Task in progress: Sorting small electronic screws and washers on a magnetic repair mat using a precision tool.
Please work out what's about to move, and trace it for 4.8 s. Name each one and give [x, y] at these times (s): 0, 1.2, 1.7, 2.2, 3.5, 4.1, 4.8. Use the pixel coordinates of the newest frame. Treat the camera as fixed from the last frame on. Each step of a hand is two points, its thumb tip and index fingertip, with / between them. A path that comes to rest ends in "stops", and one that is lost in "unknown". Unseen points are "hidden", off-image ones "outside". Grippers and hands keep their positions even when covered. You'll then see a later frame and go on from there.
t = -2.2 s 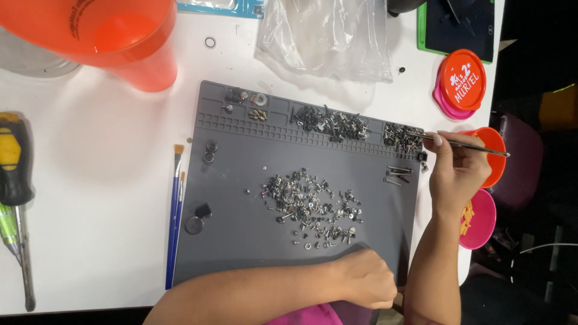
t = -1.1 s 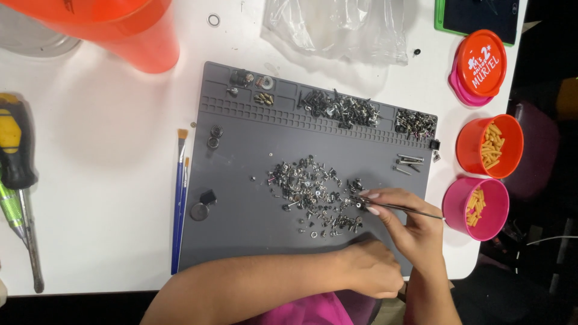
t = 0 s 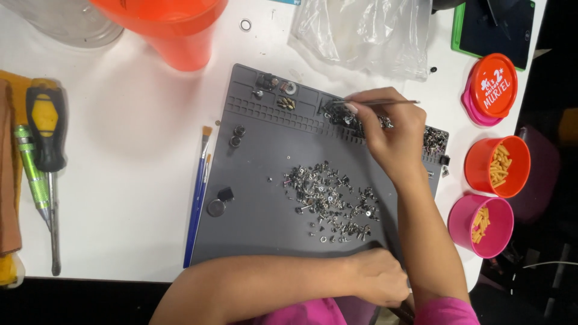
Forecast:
metal precision tweezers: [375, 102] [382, 189] [385, 101] [407, 175] [403, 184] [393, 198] [389, 188]
right hand: [354, 104]/[352, 103] [359, 190]/[360, 186] [359, 101]/[362, 101] [379, 175]/[385, 170] [378, 184]/[381, 181] [368, 200]/[370, 195] [369, 189]/[372, 187]

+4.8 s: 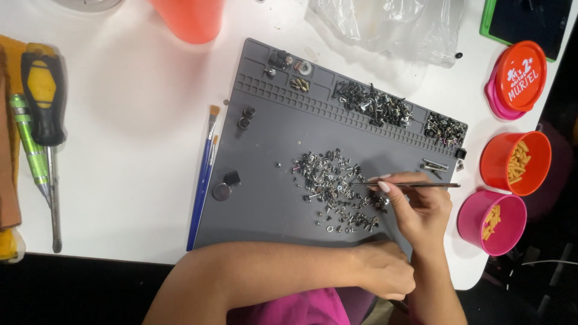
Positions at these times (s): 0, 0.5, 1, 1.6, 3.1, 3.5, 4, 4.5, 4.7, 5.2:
metal precision tweezers: [405, 184] [404, 87] [436, 180] [399, 219] [414, 96] [422, 222] [407, 247] [411, 252] [409, 252] [406, 253]
left hand: [401, 286]/[391, 280] [399, 283]/[390, 283] [401, 285]/[391, 280] [402, 282]/[388, 284] [403, 283]/[394, 285] [403, 287]/[395, 282] [393, 291]/[385, 286] [339, 260]/[336, 258] [354, 279]/[351, 277] [382, 294]/[378, 292]
right hand: [383, 185]/[386, 182] [378, 85]/[380, 87] [398, 179]/[406, 173] [369, 218]/[376, 209] [386, 92]/[393, 89] [390, 224]/[392, 214] [385, 249]/[385, 242] [389, 252]/[389, 245] [385, 252]/[387, 245] [391, 252]/[382, 248]

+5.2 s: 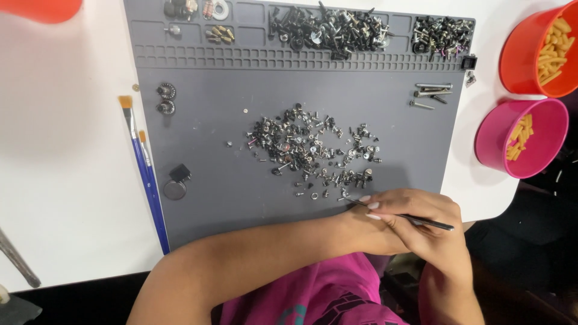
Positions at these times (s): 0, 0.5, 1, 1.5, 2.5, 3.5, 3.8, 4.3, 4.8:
metal precision tweezers: [400, 215] [433, 103] [432, 59] [434, 208] [374, 87] [438, 173] [420, 198] [417, 201] [398, 67]
left hand: [397, 246]/[393, 244] [402, 236]/[393, 236] [398, 237]/[389, 238] [400, 238]/[396, 239] [406, 237]/[400, 235] [401, 233]/[392, 236] [411, 230]/[413, 233] [412, 233]/[409, 238] [405, 235]/[397, 237]
right hand: [382, 217]/[372, 214] [385, 103]/[395, 94] [380, 62]/[389, 49] [405, 204]/[414, 197] [317, 96]/[327, 91] [398, 175]/[408, 164] [392, 192]/[399, 188] [385, 194]/[392, 189] [343, 67]/[355, 67]

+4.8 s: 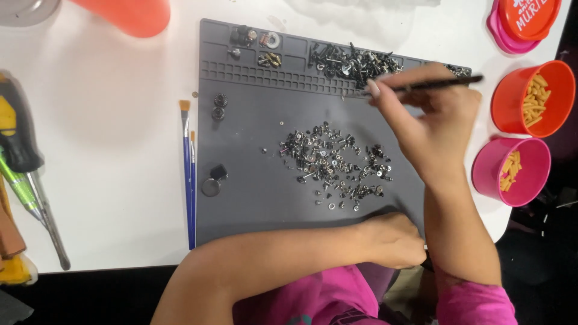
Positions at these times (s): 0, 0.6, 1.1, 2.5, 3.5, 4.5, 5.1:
metal precision tweezers: [415, 88] [429, 83] [438, 216] [449, 141] [433, 182] [462, 137] [441, 195]
small screw with wide copper-tinted head: [379, 189] [379, 189] [379, 189] [379, 189] [378, 183] [340, 65] [340, 65]
right hand: [371, 85]/[380, 86] [384, 81]/[401, 78] [415, 215]/[420, 210] [403, 142]/[417, 132] [418, 183]/[424, 180] [429, 135]/[437, 131] [419, 196]/[425, 190]

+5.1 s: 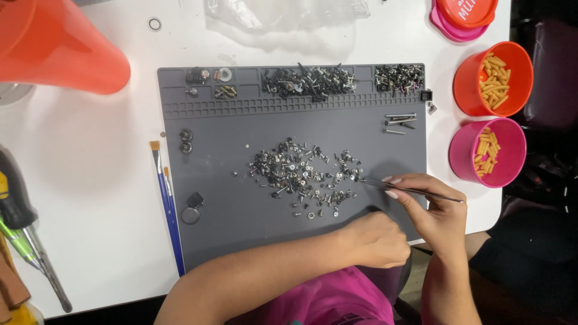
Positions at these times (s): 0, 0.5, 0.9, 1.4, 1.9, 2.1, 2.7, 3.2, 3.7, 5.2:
metal precision tweezers: [411, 190] [411, 194] [404, 209] [388, 207] [390, 202] [386, 205] [375, 207] [385, 199] stops
right hand: [391, 194]/[395, 187] [391, 197]/[395, 192] [381, 214]/[384, 211] [368, 216]/[370, 210] [368, 212]/[371, 203] [367, 215]/[370, 209] [353, 218]/[353, 214] [359, 209]/[362, 202] [358, 209]/[361, 205] [370, 209]/[369, 202]

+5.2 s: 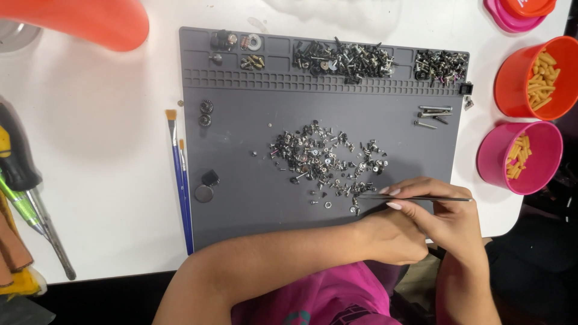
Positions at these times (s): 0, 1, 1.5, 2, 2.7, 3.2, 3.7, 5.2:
metal precision tweezers: [415, 198] [413, 179] [430, 140] [394, 59] [418, 167] [418, 167] [412, 161] [439, 70]
right hand: [394, 205]/[394, 198] [402, 179]/[406, 179] [401, 135]/[408, 135] [380, 54]/[386, 57] [393, 184]/[394, 175] [392, 181]/[393, 176] [386, 176]/[387, 169] [410, 68]/[420, 70]

